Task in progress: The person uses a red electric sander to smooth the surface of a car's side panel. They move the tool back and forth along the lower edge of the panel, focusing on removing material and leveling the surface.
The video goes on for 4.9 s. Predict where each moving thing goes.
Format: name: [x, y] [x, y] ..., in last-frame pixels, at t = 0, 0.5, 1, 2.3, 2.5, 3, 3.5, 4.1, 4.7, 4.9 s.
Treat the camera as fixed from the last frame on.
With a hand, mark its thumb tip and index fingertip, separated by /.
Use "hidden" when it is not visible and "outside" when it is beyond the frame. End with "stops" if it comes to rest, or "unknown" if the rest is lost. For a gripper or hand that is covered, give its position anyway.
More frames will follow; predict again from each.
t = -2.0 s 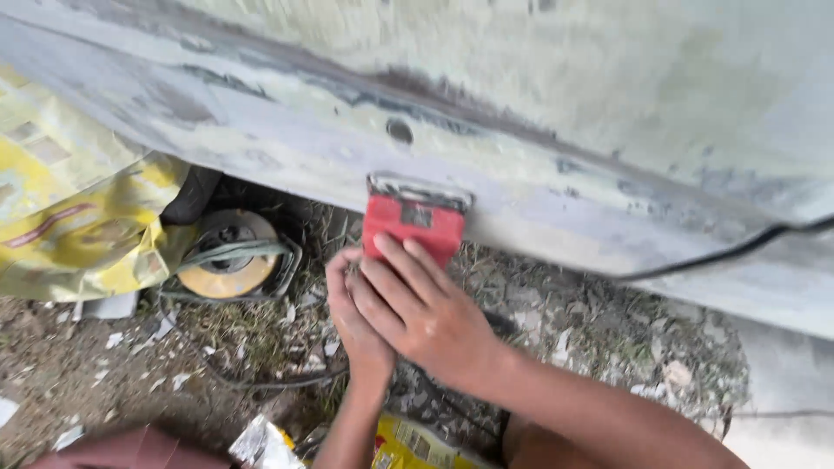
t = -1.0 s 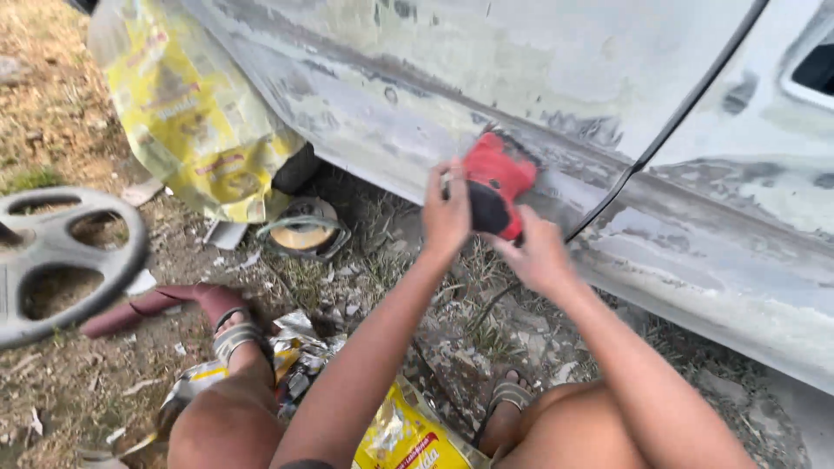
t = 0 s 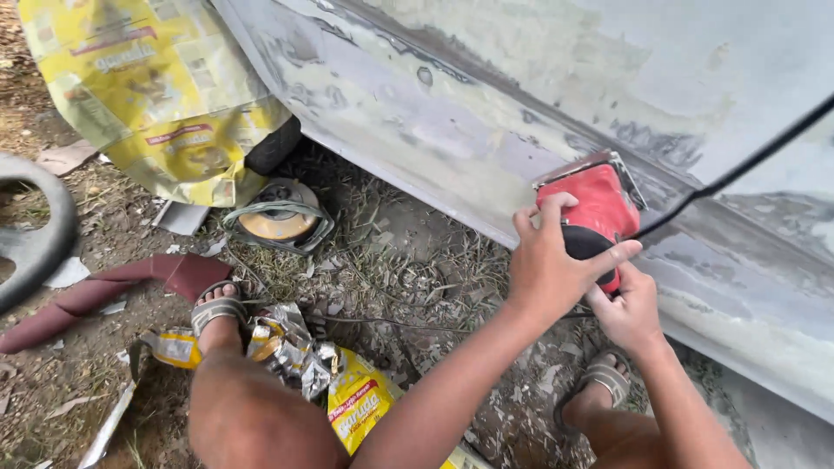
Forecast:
red electric sander: [589, 215] [531, 177] [586, 206] [555, 268] [547, 274] [462, 238] [487, 253] [501, 260] [507, 262] [480, 248]
left hand: [625, 246]/[566, 200] [531, 191]/[525, 190] [591, 228]/[589, 224] [574, 275]/[516, 259] [563, 280]/[516, 271] [466, 230]/[446, 234] [485, 247]/[462, 247] [501, 254]/[476, 252] [503, 258]/[478, 255] [480, 244]/[458, 243]
right hand: [588, 280]/[596, 288] [520, 248]/[537, 245] [573, 283]/[592, 279] [544, 331]/[551, 311] [526, 333]/[534, 324] [465, 289]/[469, 286] [486, 300]/[485, 296] [500, 307]/[500, 303] [499, 304]/[503, 300] [481, 293]/[483, 289]

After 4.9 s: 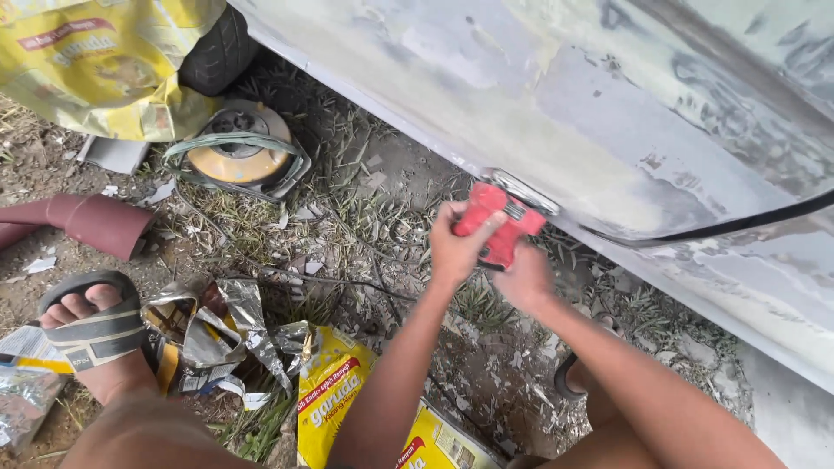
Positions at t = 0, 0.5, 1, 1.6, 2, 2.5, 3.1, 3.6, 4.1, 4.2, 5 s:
red electric sander: [503, 218] [539, 238] [482, 204] [461, 192] [513, 229] [500, 216] [532, 237] [531, 240] [530, 237] [533, 239] [538, 242]
left hand: [505, 218]/[475, 210] [539, 239]/[503, 227] [480, 200]/[455, 195] [461, 187]/[436, 182] [513, 216]/[490, 216] [540, 239]/[489, 218] [563, 259]/[517, 239] [569, 262]/[522, 242] [574, 265]/[524, 242] [575, 266]/[526, 244] [565, 261]/[523, 246]
right hand: [498, 272]/[501, 267] [527, 290]/[536, 284] [474, 261]/[484, 253] [451, 249]/[462, 240] [500, 279]/[510, 270] [488, 269]/[492, 258] [529, 284]/[532, 280] [530, 290]/[531, 281] [524, 287]/[525, 284] [528, 288]/[527, 286] [538, 294]/[540, 289]

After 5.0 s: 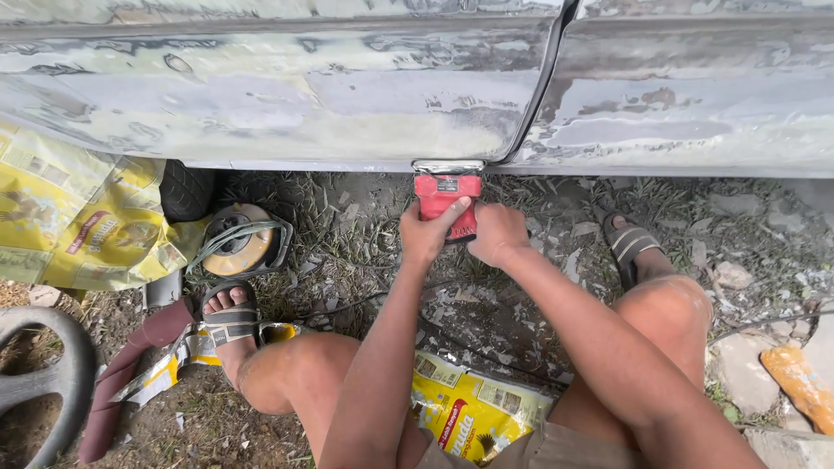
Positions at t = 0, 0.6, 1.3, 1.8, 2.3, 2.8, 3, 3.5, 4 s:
red electric sander: [447, 197] [456, 199] [460, 198] [460, 198] [456, 199] [447, 198] [451, 200] [426, 214] [416, 207]
left hand: [465, 201]/[441, 206] [476, 203]/[449, 206] [491, 203]/[455, 204] [488, 203]/[453, 204] [481, 204]/[452, 204] [458, 207]/[443, 202] [456, 207]/[443, 203] [426, 207]/[416, 203] [419, 206]/[406, 207]
right hand: [473, 237]/[475, 232] [484, 238]/[485, 232] [485, 242]/[485, 233] [484, 239]/[485, 231] [481, 240]/[483, 227] [471, 242]/[472, 224] [476, 239]/[478, 222] [452, 232]/[451, 222] [444, 235]/[444, 220]

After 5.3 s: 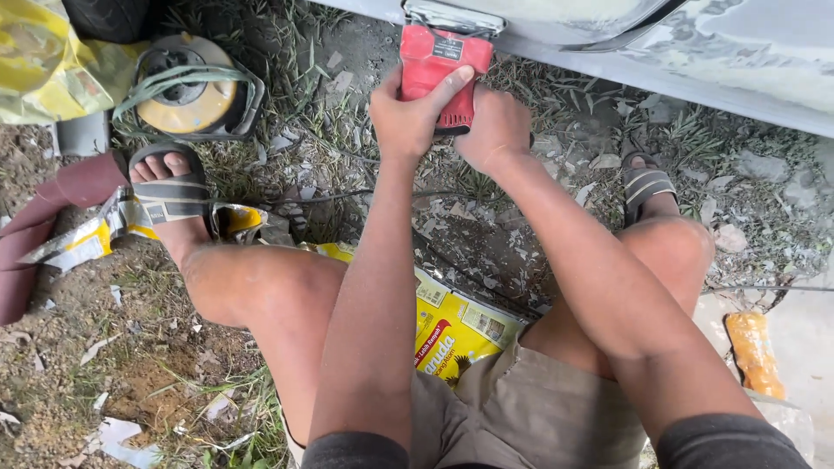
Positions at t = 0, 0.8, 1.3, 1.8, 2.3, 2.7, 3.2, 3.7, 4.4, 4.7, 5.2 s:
red electric sander: [443, 65] [465, 80] [474, 78] [464, 78] [466, 80] [490, 81] [488, 83] [471, 76] [476, 77] [489, 79] [500, 81]
left hand: [468, 77]/[443, 73] [474, 82]/[469, 96] [491, 85]/[478, 94] [483, 84]/[467, 95] [489, 83]/[472, 91] [508, 88]/[487, 95] [511, 90]/[487, 89] [496, 82]/[471, 80] [507, 82]/[478, 81] [518, 85]/[488, 79] [528, 87]/[496, 84]
right hand: [464, 135]/[468, 115] [495, 132]/[504, 127] [499, 139]/[509, 120] [493, 136]/[502, 118] [496, 135]/[504, 120] [506, 140]/[520, 118] [509, 145]/[517, 123] [490, 144]/[504, 115] [496, 145]/[509, 113] [504, 144]/[516, 114] [508, 147]/[522, 118]

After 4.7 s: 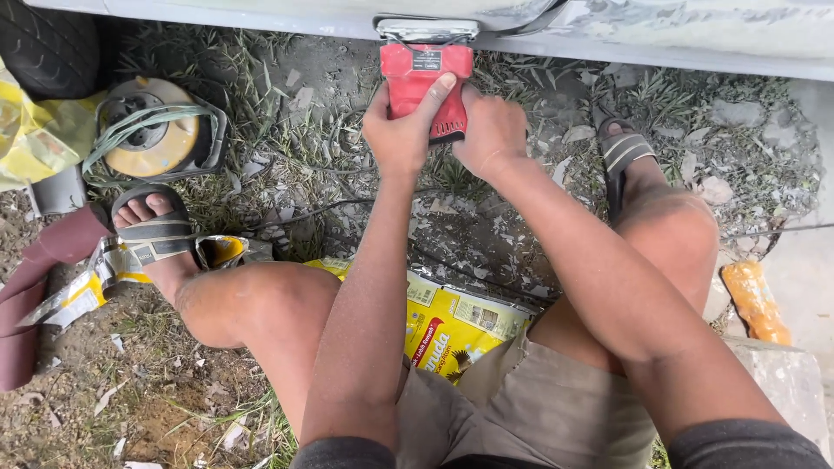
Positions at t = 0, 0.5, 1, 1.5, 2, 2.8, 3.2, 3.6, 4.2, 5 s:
red electric sander: [426, 76] [437, 75] [392, 76] [443, 76] [420, 80] [435, 82] [405, 80] [445, 83] [421, 76] [359, 69]
left hand: [445, 80]/[421, 76] [455, 80]/[430, 80] [410, 77]/[389, 78] [458, 82]/[434, 84] [438, 79]/[416, 82] [452, 82]/[429, 84] [425, 79]/[396, 78] [467, 83]/[439, 82] [447, 81]/[419, 81] [389, 88]/[359, 79]
right hand: [457, 136]/[464, 105] [462, 138]/[471, 107] [433, 137]/[436, 100] [466, 141]/[475, 104] [456, 139]/[461, 102] [463, 140]/[470, 102] [441, 135]/[440, 105] [474, 139]/[478, 108] [456, 136]/[458, 105] [400, 135]/[400, 108]

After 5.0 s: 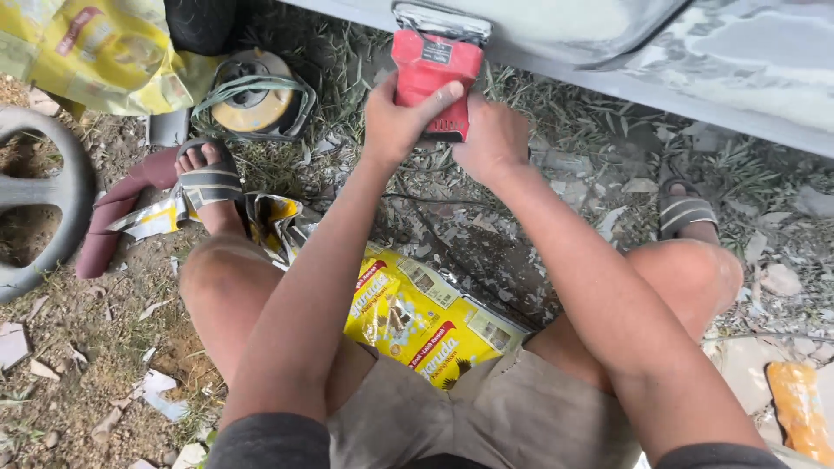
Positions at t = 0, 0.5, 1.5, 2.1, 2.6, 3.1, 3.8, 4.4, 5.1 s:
red electric sander: [437, 70] [438, 69] [423, 64] [487, 77] [414, 63] [466, 64] [408, 31] [366, 44] [411, 56]
left hand: [457, 89]/[434, 78] [446, 75]/[432, 83] [357, 52]/[381, 90] [418, 85]/[437, 89] [328, 85]/[360, 69] [412, 53]/[428, 69] [432, 79]/[400, 57] [379, 69]/[357, 57] [417, 74]/[395, 74]
right hand: [459, 138]/[465, 114] [466, 140]/[473, 118] [451, 125]/[457, 108] [502, 141]/[513, 131] [443, 123]/[448, 110] [487, 141]/[490, 120] [421, 122]/[425, 109] [409, 108]/[412, 84] [440, 115]/[443, 95]

